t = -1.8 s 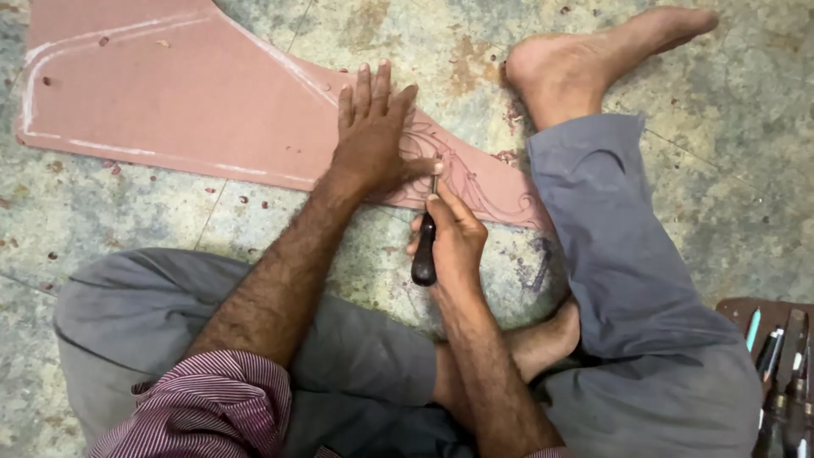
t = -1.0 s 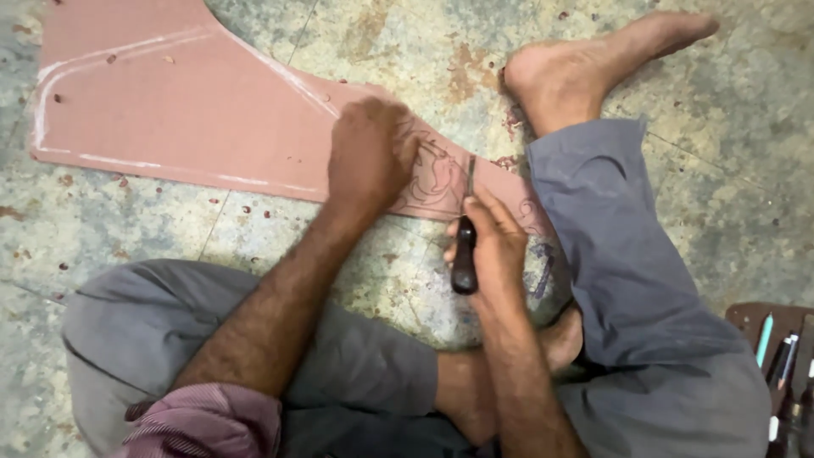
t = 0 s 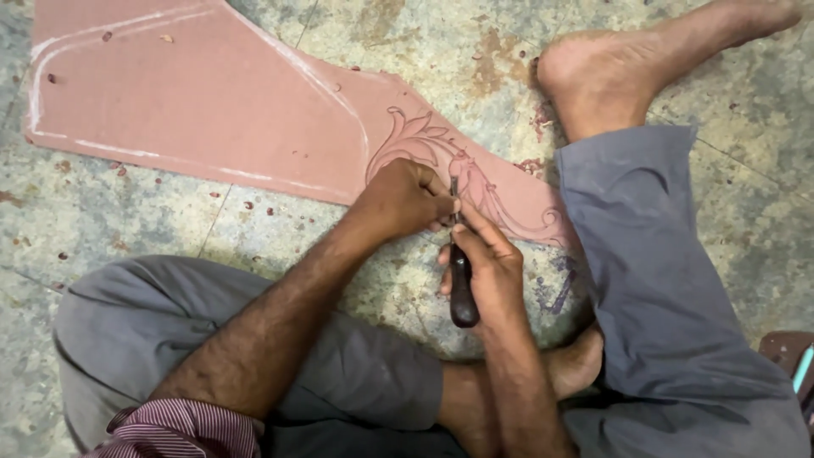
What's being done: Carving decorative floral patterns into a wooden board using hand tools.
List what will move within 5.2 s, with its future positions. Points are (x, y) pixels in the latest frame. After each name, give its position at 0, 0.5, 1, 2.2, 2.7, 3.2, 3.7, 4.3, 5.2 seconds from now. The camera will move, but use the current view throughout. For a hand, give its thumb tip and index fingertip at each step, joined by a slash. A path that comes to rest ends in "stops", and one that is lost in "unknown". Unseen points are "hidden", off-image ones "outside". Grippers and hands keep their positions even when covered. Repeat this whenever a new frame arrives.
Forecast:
short gouge with dark handle: (459, 257) (440, 240) (440, 244) (436, 242) (438, 238) (490, 244) (495, 240) (458, 255) (458, 238)
left hand: (451, 205)/(444, 209) (448, 186)/(439, 195) (443, 190)/(436, 196) (441, 190)/(435, 198) (440, 184)/(438, 191) (444, 236)/(443, 173) (460, 235)/(456, 195) (442, 198)/(434, 199) (452, 187)/(436, 205)
right hand: (458, 230)/(455, 202) (444, 212)/(448, 183) (444, 219)/(444, 190) (440, 220)/(442, 192) (443, 211)/(443, 186) (496, 216)/(489, 199) (500, 212)/(493, 199) (460, 231)/(460, 207) (461, 216)/(466, 182)

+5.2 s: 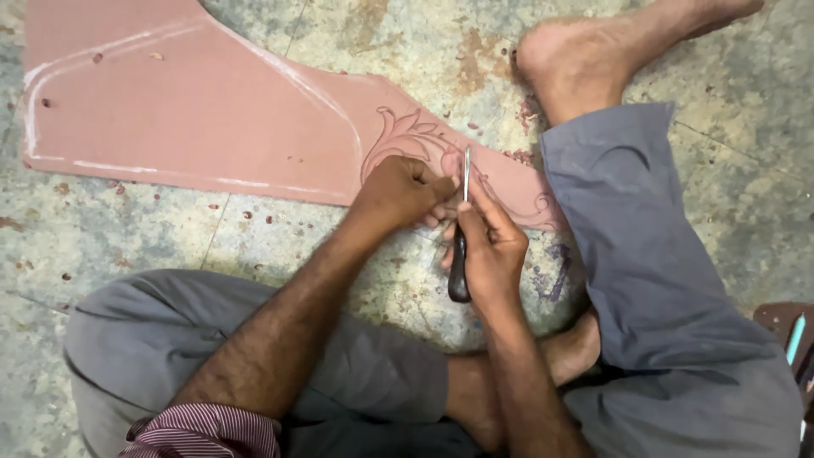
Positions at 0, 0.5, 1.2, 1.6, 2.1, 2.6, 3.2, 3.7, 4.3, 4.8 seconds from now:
short gouge with dark handle: (462, 232) (455, 249) (452, 233) (458, 248) (450, 243) (483, 231) (459, 250) (447, 250) (474, 233) (675, 287)
left hand: (452, 182)/(438, 200) (448, 196)/(443, 202) (452, 183)/(443, 194) (451, 194)/(443, 202) (448, 189)/(442, 197) (456, 231)/(440, 166) (445, 202)/(433, 204) (440, 202)/(433, 207) (448, 198)/(451, 185) (455, 194)/(461, 184)
right hand: (463, 210)/(466, 176) (455, 225)/(450, 201) (453, 209)/(454, 182) (460, 224)/(452, 203) (451, 218)/(449, 194) (484, 204)/(483, 182) (456, 224)/(447, 199) (445, 224)/(443, 198) (477, 212)/(475, 194) (685, 252)/(714, 219)

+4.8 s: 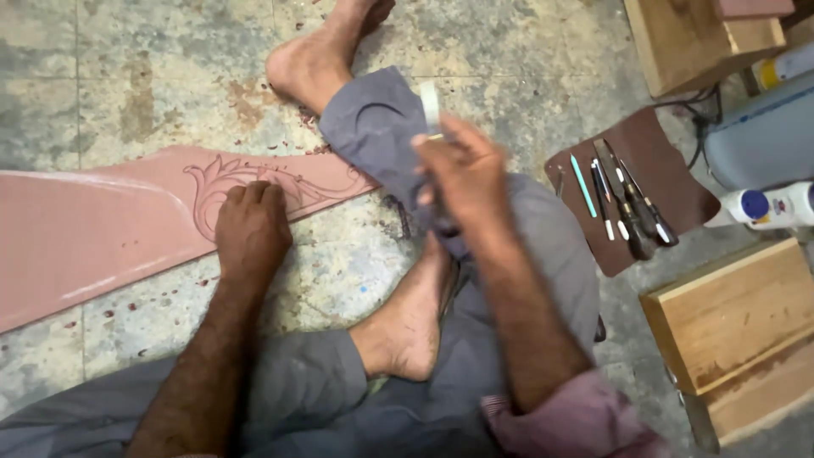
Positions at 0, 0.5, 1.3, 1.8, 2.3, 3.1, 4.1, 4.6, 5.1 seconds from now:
short gouge with dark handle: (436, 172) (619, 255) hidden hidden hidden hidden hidden hidden hidden
long dark-handled gouge with brass ferrule: hidden (585, 296) hidden hidden (341, 232) (298, 239) (292, 224) (310, 185) (296, 215)
left hand: (275, 202)/(276, 192) (276, 213)/(280, 198) (301, 238)/(287, 192) (293, 235)/(292, 197) (256, 211)/(255, 224) (283, 212)/(280, 225) (276, 205)/(276, 217) (257, 221)/(243, 175) (276, 243)/(266, 185)
right hand: (416, 144)/(430, 118) (615, 254)/(618, 248) (591, 239)/(587, 235) (484, 187)/(475, 189) (339, 234)/(339, 235) (284, 240)/(285, 217) (290, 230)/(281, 209) (307, 200)/(300, 171) (298, 225)/(286, 201)

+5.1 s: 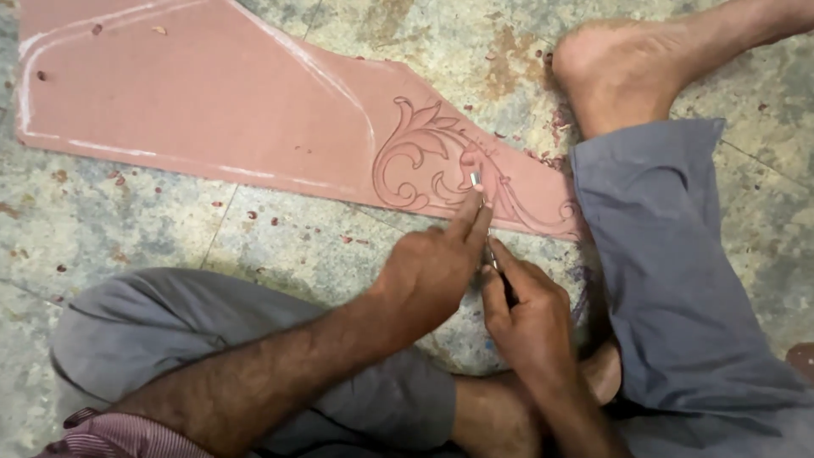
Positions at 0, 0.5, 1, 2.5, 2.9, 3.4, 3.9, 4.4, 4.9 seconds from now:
long dark-handled gouge with brass ferrule: (492, 260) (485, 253) (486, 245) (479, 253) (491, 246) (477, 258) (478, 249) (485, 248) (482, 243)
left hand: (449, 268)/(480, 203) (446, 270)/(477, 203) (443, 265)/(477, 197) (436, 275)/(469, 203) (445, 260)/(466, 183) (428, 278)/(469, 210) (438, 274)/(470, 202) stops
right hand: (490, 275)/(492, 239) (485, 265)/(486, 236) (487, 251)/(487, 222) (471, 256)/(471, 225) (488, 255)/(496, 221) (474, 268)/(479, 235) (478, 259)/(480, 228) (481, 259)/(484, 226) (485, 253)/(484, 223)

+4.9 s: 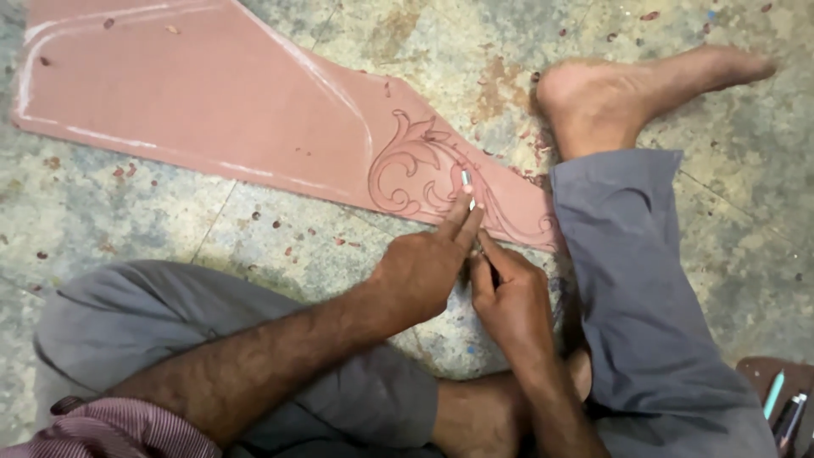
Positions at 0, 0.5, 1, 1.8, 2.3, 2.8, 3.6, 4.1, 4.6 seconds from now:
long dark-handled gouge with brass ferrule: (477, 247) (509, 245) (471, 260) (471, 252) (473, 242) (473, 247) stops
left hand: (436, 272)/(471, 205) (425, 253)/(450, 169) (430, 285)/(466, 218) (431, 272)/(466, 207) (434, 268)/(468, 196) (430, 260)/(464, 190) (442, 268)/(470, 202) stops
right hand: (479, 256)/(480, 228) (504, 259)/(510, 227) (467, 269)/(471, 236) (466, 256)/(467, 224) (473, 252)/(478, 221) (470, 265)/(477, 235) stops

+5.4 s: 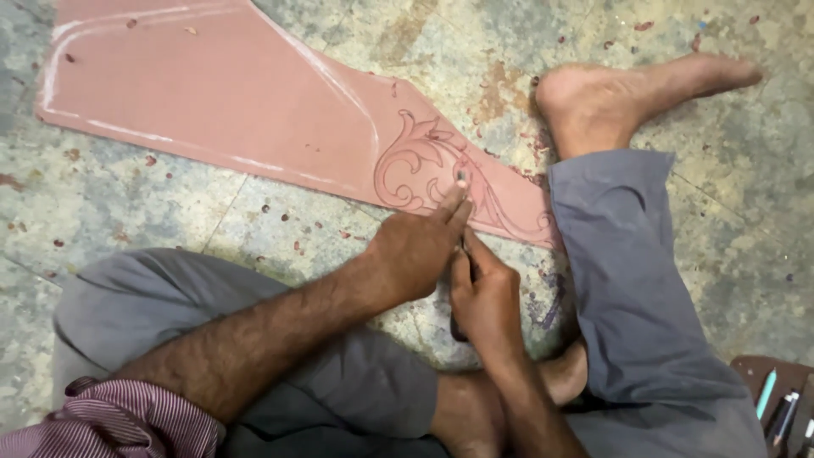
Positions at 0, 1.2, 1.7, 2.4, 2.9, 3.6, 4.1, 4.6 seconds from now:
long dark-handled gouge with brass ferrule: (460, 249) (502, 247) (478, 245) (476, 241) (486, 236) (422, 88) (448, 102) (472, 126)
left hand: (437, 256)/(462, 195) (424, 238)/(468, 182) (429, 255)/(474, 196) (436, 259)/(473, 196) (448, 230)/(473, 194) (450, 146)/(447, 136) (456, 155)/(458, 140) (455, 169)/(461, 150)
right hand: (457, 249)/(461, 220) (491, 243)/(505, 212) (473, 255)/(482, 221) (474, 248)/(481, 217) (479, 245)/(480, 214) (526, 183)/(520, 150) (535, 23)/(517, 41) (461, 61)/(475, 60)

